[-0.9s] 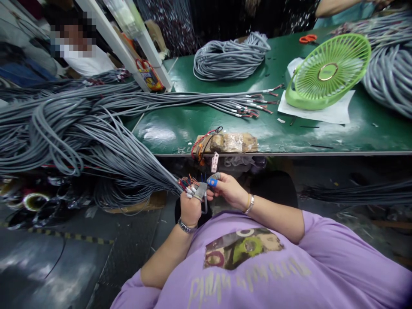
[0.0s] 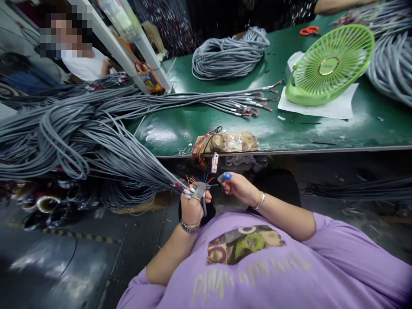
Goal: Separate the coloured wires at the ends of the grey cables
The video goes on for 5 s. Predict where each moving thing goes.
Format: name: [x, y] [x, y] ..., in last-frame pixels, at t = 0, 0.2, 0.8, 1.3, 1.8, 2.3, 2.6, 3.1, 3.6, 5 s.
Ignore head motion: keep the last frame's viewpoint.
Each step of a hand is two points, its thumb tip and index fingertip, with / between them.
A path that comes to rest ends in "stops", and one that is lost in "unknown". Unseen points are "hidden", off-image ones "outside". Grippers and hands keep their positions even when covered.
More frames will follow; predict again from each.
left hand: [204, 183]/[205, 188] [207, 183]/[207, 188] [212, 181]/[213, 187] [213, 182]/[214, 188] [211, 182]/[213, 187] [211, 183]/[213, 187] [209, 183]/[211, 187] [210, 181]/[212, 186] [210, 182]/[212, 186] [216, 189]/[218, 196]
right hand: [223, 174]/[221, 180] [221, 161]/[216, 172] [217, 152]/[209, 165] [220, 151]/[207, 164] [218, 151]/[210, 163] [220, 150]/[209, 161] [218, 153]/[210, 160] [214, 154]/[210, 160] [214, 154]/[211, 161] [213, 179]/[212, 180]

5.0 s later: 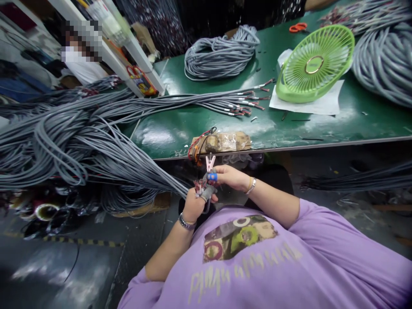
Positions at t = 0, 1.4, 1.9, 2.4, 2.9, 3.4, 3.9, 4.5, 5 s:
left hand: [213, 188]/[216, 195] [210, 182]/[214, 187] [213, 179]/[217, 184] [213, 182]/[216, 187] [211, 179]/[215, 183] [210, 183]/[214, 187] [210, 178]/[213, 182] [209, 183]/[212, 185] [205, 179]/[209, 181]
right hand: [209, 179]/[209, 180] [213, 154]/[207, 167] [212, 151]/[204, 160] [216, 150]/[206, 162] [212, 151]/[205, 161] [214, 151]/[206, 161] [214, 153]/[209, 163] [217, 151]/[207, 161] [214, 156]/[215, 164]

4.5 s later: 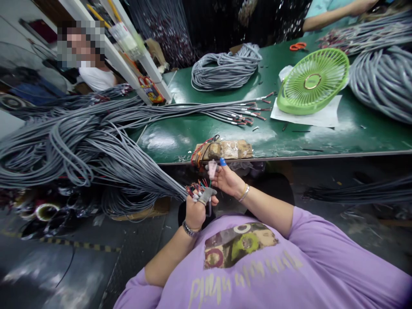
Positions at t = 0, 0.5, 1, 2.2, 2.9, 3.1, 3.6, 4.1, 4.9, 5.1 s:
bundle of grey cables with coloured wire ends: [122, 159] [123, 158] [124, 159] [121, 159] [116, 173] [117, 174] [123, 174] [122, 164] [125, 160] [124, 161]
left hand: [211, 189]/[214, 191] [207, 185]/[211, 186] [209, 187]/[212, 189] [205, 190]/[207, 187] [217, 206]/[215, 205] [214, 207]/[212, 207] [218, 209]/[216, 210] [207, 191]/[207, 194] [208, 191]/[211, 196] [205, 191]/[208, 195]
right hand: [220, 158]/[209, 167] [217, 162]/[217, 170] [214, 157]/[208, 165] [222, 163]/[219, 172] [205, 205]/[204, 198] [205, 202]/[206, 197] [204, 200]/[212, 198] [210, 195]/[215, 193] [208, 185]/[213, 188] [208, 185]/[212, 189]

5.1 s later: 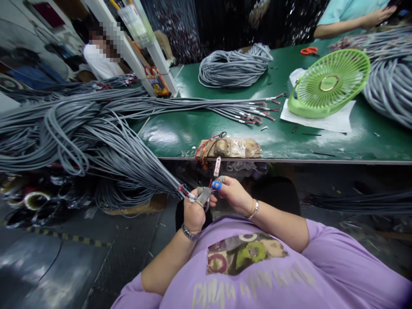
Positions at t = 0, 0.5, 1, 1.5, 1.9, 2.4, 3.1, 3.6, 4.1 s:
left hand: [209, 189]/[211, 193] [207, 190]/[209, 194] [215, 197]/[215, 205] [211, 194]/[212, 203] [210, 192]/[211, 202] [216, 187]/[213, 196] [220, 181]/[216, 188] [220, 187]/[216, 195] [218, 184]/[217, 192]
right hand: [212, 183]/[216, 187] [212, 190]/[215, 191] [208, 191]/[212, 190] [207, 189]/[210, 189] [214, 183]/[216, 186] [220, 163]/[215, 174] [220, 155]/[211, 165] [226, 154]/[212, 165] [220, 158]/[211, 166]

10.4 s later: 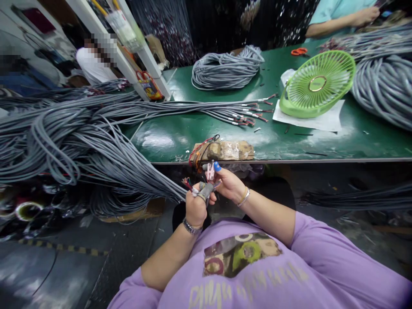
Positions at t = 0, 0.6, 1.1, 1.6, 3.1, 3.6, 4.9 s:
left hand: [211, 184]/[211, 192] [207, 194]/[209, 201] [218, 202]/[215, 206] [212, 195]/[214, 201] [207, 194]/[209, 198] [205, 194]/[206, 196] [211, 185]/[213, 191]
right hand: [213, 160]/[207, 171] [215, 175]/[211, 184] [209, 195]/[210, 195] [210, 192]/[213, 192] [206, 189]/[209, 191] [207, 189]/[211, 190] [214, 158]/[204, 171]

